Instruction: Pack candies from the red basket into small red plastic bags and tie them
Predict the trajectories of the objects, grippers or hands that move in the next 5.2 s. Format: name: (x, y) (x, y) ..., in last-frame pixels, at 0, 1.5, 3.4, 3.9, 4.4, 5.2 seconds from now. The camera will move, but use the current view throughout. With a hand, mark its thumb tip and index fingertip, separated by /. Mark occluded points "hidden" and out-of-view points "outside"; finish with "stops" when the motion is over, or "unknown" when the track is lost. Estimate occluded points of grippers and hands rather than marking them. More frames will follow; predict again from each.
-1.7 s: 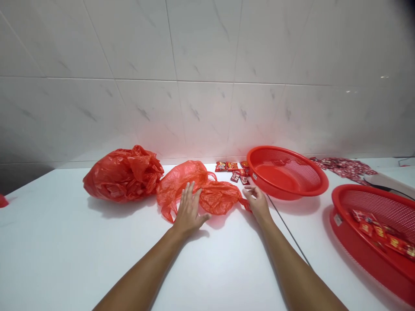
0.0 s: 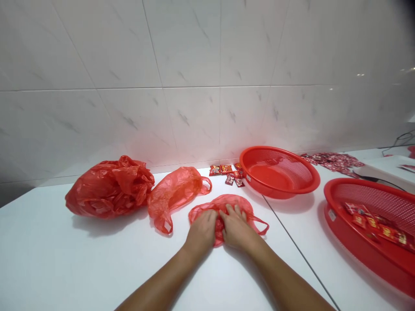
small red plastic bag: (222, 216) (216, 212) (231, 263) (212, 247) (210, 245) (209, 255)
red plastic basket: (375, 226) (375, 226) (375, 226) hidden hidden (220, 192)
bunch of red and gold wrapped candies: (376, 225) (376, 225) (376, 225) hidden hidden (207, 213)
left hand: (215, 224)/(221, 223) (203, 219)/(206, 209) (224, 288)/(215, 240) (208, 264)/(202, 234) (197, 245)/(199, 238) (184, 233)/(186, 226)
right hand: (226, 230)/(220, 212) (218, 223)/(214, 210) unknown

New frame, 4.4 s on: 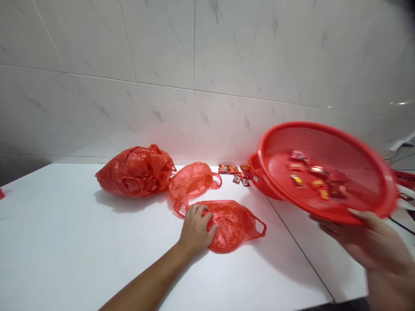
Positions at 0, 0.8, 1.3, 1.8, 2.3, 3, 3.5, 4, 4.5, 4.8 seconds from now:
small red plastic bag: (226, 225) (222, 234) (223, 237) (214, 220) (214, 219) (217, 218) (217, 215) stops
red plastic basket: hidden (235, 183) (228, 172) (229, 167) (217, 171) (232, 167) (361, 180) (383, 217) (378, 220) (376, 223)
bunch of red and gold wrapped candies: hidden (223, 199) (219, 190) (223, 185) (219, 215) stops
left hand: (215, 223)/(215, 219) (201, 214)/(202, 210) (202, 215)/(206, 204) (195, 209)/(193, 196) (196, 210)/(196, 196) stops

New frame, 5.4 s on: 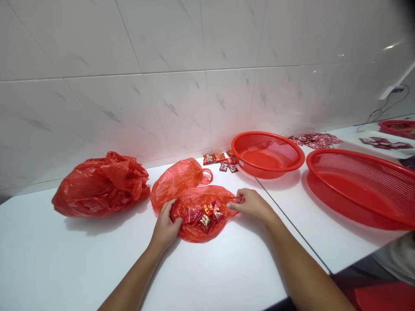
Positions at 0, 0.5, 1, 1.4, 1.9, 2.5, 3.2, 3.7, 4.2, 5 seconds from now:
small red plastic bag: (202, 214) (201, 212) (190, 211) (190, 209) (194, 206) (201, 202) (194, 197) (200, 187) (196, 193) (207, 207)
bunch of red and gold wrapped candies: (204, 215) (202, 212) (185, 217) (193, 214) (193, 211) (204, 210) (205, 201) hidden hidden (214, 207)
left hand: (177, 217)/(177, 199) (164, 214)/(169, 200) (170, 213)/(168, 197) (166, 212)/(174, 211) (150, 213)/(161, 223) (183, 178)/(180, 176) (175, 175)/(173, 171) (150, 156)/(151, 155) (156, 159)/(152, 157) (188, 176)/(191, 177)
right hand: (231, 199)/(242, 201) (246, 186)/(245, 196) (203, 183)/(194, 176) (206, 191)/(198, 172) (214, 180)/(206, 160) (216, 179)/(210, 158) (208, 170)/(204, 156) (214, 137)/(213, 135) (208, 146)/(206, 143) (188, 169)/(199, 186)

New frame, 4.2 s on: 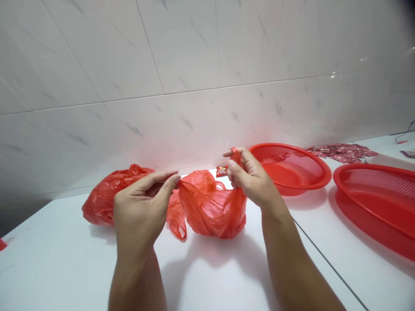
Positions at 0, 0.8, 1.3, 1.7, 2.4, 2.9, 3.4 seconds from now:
small red plastic bag: (215, 213) (226, 228) (229, 216) (226, 231) (225, 216) stops
left hand: (177, 175)/(173, 173) (207, 193)/(209, 194) (226, 214)/(218, 177) (222, 201)/(225, 182) (210, 190)/(213, 187) (204, 190)/(212, 188) (186, 213)/(185, 212)
right hand: (227, 162)/(224, 159) (207, 186)/(218, 204) (218, 189)/(218, 197) (224, 192)/(219, 186) (217, 186)/(213, 186) (216, 188)/(227, 185) (249, 195)/(261, 195)

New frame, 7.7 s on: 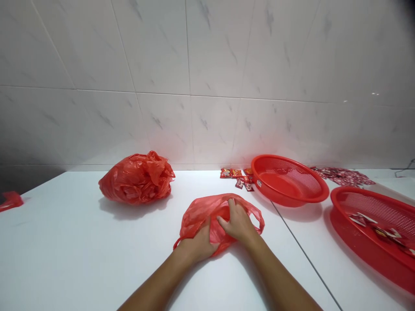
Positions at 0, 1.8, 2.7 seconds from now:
right hand: (222, 218)/(224, 207) (222, 238)/(224, 210) (210, 246)/(215, 209)

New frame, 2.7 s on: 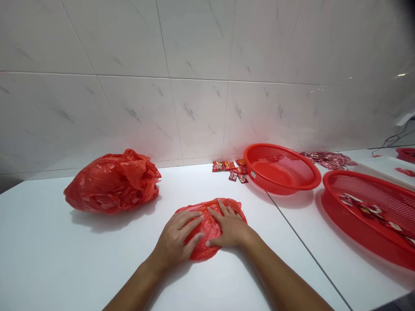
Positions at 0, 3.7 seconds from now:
small red plastic bag: (207, 228) (204, 236)
red plastic basket: (373, 213) (207, 175)
bunch of red and white wrapped candies: (375, 215) (206, 196)
left hand: (199, 235)/(205, 218) (191, 244)/(196, 222)
right hand: (206, 249)/(209, 207) (227, 206)/(225, 203)

